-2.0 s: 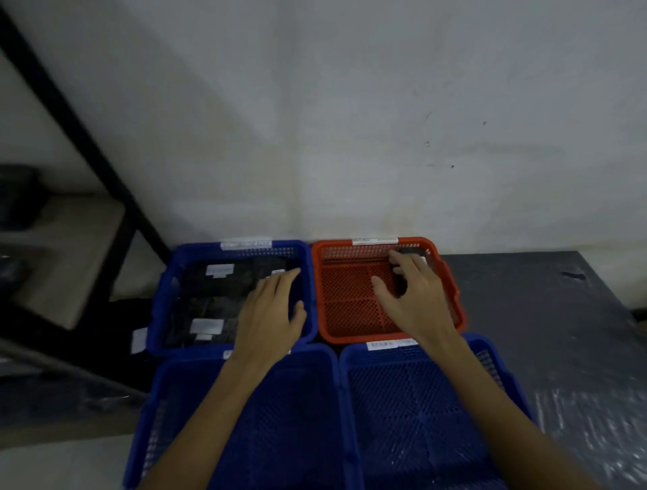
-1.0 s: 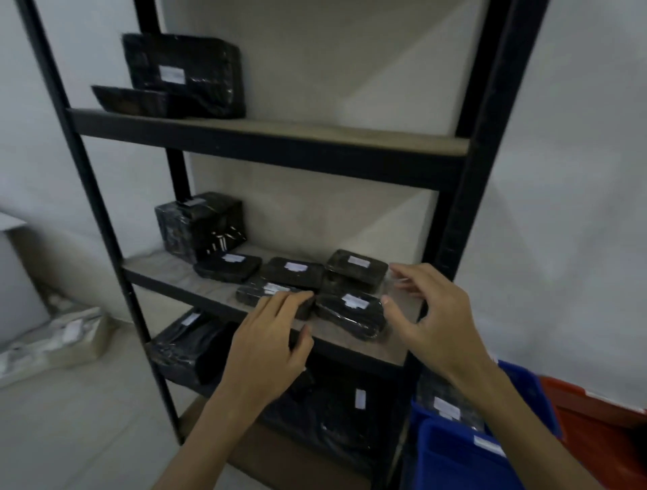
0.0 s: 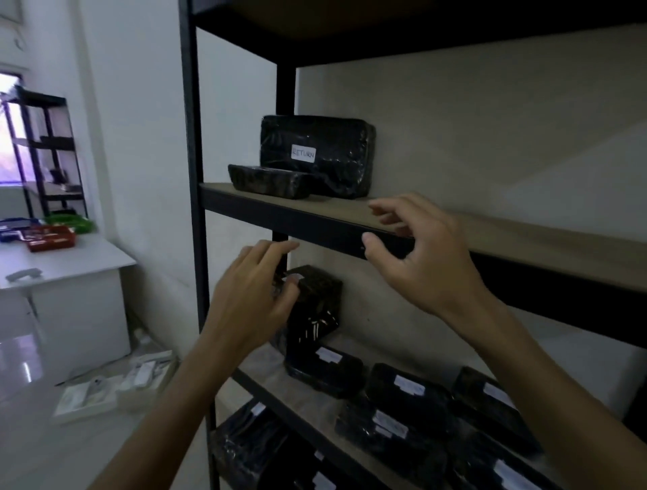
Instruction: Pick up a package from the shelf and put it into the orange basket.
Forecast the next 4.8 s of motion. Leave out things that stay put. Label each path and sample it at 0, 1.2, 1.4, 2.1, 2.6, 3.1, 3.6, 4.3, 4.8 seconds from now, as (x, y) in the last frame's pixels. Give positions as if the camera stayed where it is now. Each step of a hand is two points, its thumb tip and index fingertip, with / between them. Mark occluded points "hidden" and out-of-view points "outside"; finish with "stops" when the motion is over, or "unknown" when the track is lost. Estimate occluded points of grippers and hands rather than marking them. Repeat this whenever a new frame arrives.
flat black wrapped RETURN package: (269, 181) (280, 177) (278, 168) (280, 167) (274, 164) (318, 261) outside outside outside
left hand: (297, 274)/(298, 243) (257, 159)/(254, 161) (251, 158)/(241, 146) (257, 160)/(238, 127) (245, 159)/(223, 125) (265, 251)/(236, 202) outside/(524, 477) outside outside
right hand: (364, 232)/(367, 205) (326, 205)/(345, 226) (328, 205)/(346, 227) (328, 203)/(348, 222) (337, 196)/(351, 205) (499, 327)/(502, 310) unknown

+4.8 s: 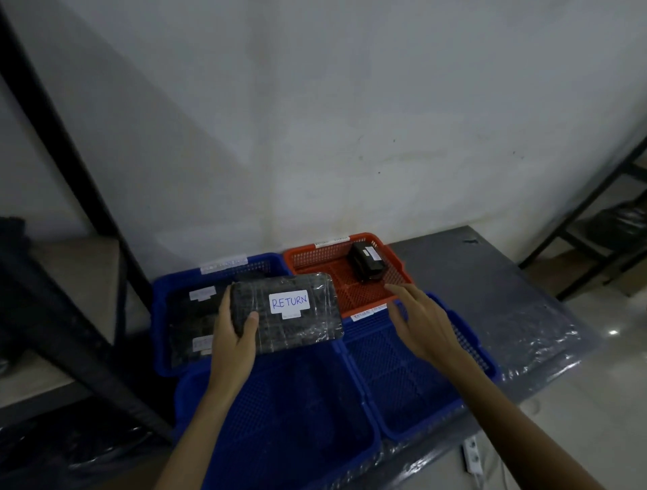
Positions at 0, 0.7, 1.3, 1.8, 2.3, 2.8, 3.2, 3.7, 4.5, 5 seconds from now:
flat black wrapped RETURN package: (286, 312) (338, 284) (339, 279) (344, 280) (326, 270) (324, 267) stops
left hand: (255, 311)/(232, 283) (320, 282)/(298, 267) (323, 275)/(307, 266) (350, 295)/(321, 267) (334, 288)/(309, 258) (331, 283)/(310, 256) (335, 284)/(322, 261) (314, 322)/(298, 298) outside outside
right hand: (388, 303)/(385, 288) (386, 287)/(384, 291) (381, 295)/(388, 305) (381, 295)/(388, 305) (381, 296)/(388, 305) (381, 296)/(388, 305) (382, 292)/(382, 299) (357, 293)/(348, 286) outside outside

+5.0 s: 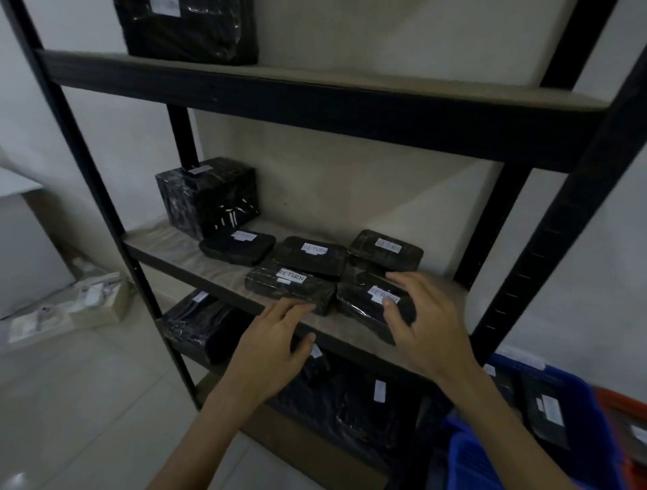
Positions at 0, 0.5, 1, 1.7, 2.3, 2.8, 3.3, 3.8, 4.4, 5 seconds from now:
glossy black wrapped RETURN package: (375, 302) (375, 302) (379, 304) (375, 297) (381, 343) (543, 466) outside outside outside outside
left hand: (313, 332)/(314, 305) (328, 344)/(337, 316) (329, 358)/(340, 328) (324, 358)/(340, 328) (313, 376)/(332, 351) (403, 455)/(418, 425) outside outside outside/(639, 482) outside/(634, 488)
right hand: (389, 299)/(385, 276) (393, 305)/(400, 286) (396, 308)/(418, 308) (388, 305)/(425, 284) (403, 359)/(445, 325) outside outside outside outside outside

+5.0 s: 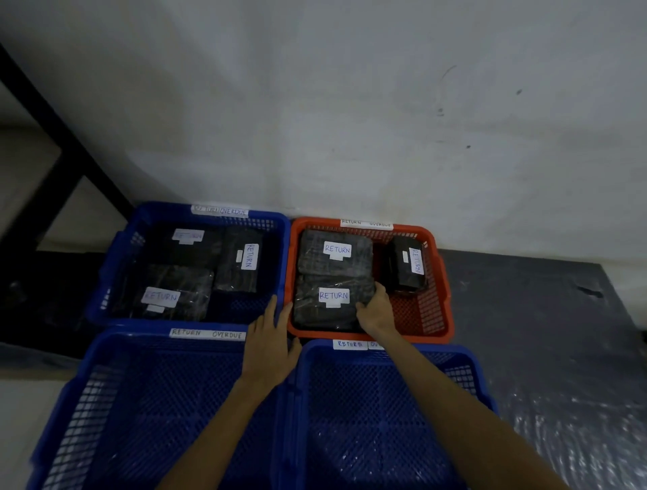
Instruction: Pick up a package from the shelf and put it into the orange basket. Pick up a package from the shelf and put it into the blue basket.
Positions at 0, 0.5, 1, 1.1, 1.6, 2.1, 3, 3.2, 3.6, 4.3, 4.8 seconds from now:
left hand: (297, 340)/(288, 307) (299, 337)/(289, 302) (260, 345)/(257, 305) (229, 360)/(228, 316) outside outside outside outside outside outside outside
right hand: (359, 305)/(374, 284) (356, 305)/(375, 285) (326, 311)/(342, 267) (302, 325)/(317, 274) outside outside outside outside outside outside outside

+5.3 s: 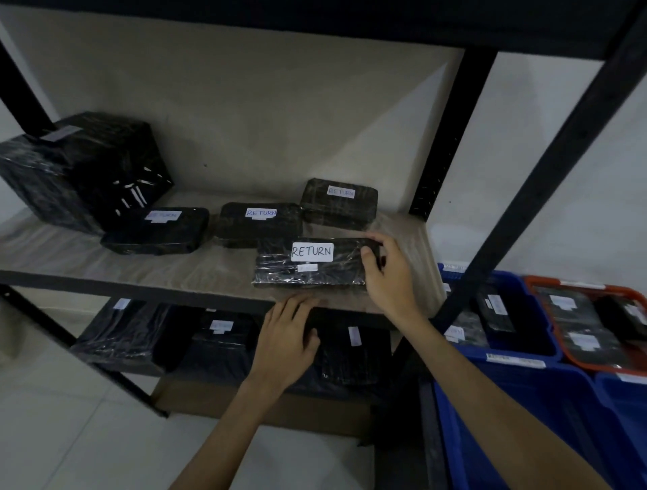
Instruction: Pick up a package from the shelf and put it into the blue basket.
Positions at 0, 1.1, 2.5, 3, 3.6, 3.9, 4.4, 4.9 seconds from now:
long black wrapped RETURN package: (315, 262) (579, 402) (478, 391) (495, 393) stops
left hand: (313, 330)/(317, 300) (464, 437)/(468, 408) (465, 428)/(455, 389) (470, 402)/(458, 366) (341, 351)/(337, 320) (248, 321)/(251, 295) (214, 277)/(215, 268) (218, 280)/(219, 269)
right hand: (364, 248)/(364, 234) outside (499, 414)/(525, 386) (530, 390)/(547, 344) (394, 335)/(400, 291) (298, 302)/(306, 264) (271, 241)/(285, 219) (267, 231)/(297, 219)

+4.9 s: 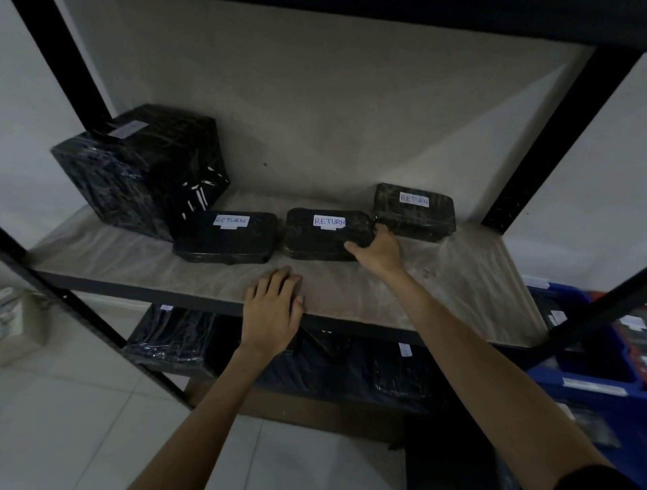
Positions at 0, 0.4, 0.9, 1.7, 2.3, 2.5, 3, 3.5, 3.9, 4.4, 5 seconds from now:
rounded black wrapped RETURN package: (328, 233) (326, 231) (334, 240) (498, 350) outside (639, 480) (570, 478) (578, 482) outside outside hidden
left hand: (298, 296)/(295, 282) (298, 297)/(294, 282) (299, 301)/(295, 287) (416, 392)/(407, 361) outside/(547, 456) (574, 484)/(554, 437) outside/(544, 435) (562, 485)/(546, 435) (572, 468)/(547, 422) (403, 416)/(388, 375) (222, 329)/(217, 302)
right hand: (345, 243)/(371, 229) (349, 236)/(370, 227) (372, 240)/(385, 217) (571, 362)/(562, 311) outside outside outside/(616, 467) outside/(637, 463) outside (473, 390)/(466, 346) (304, 280)/(303, 250)

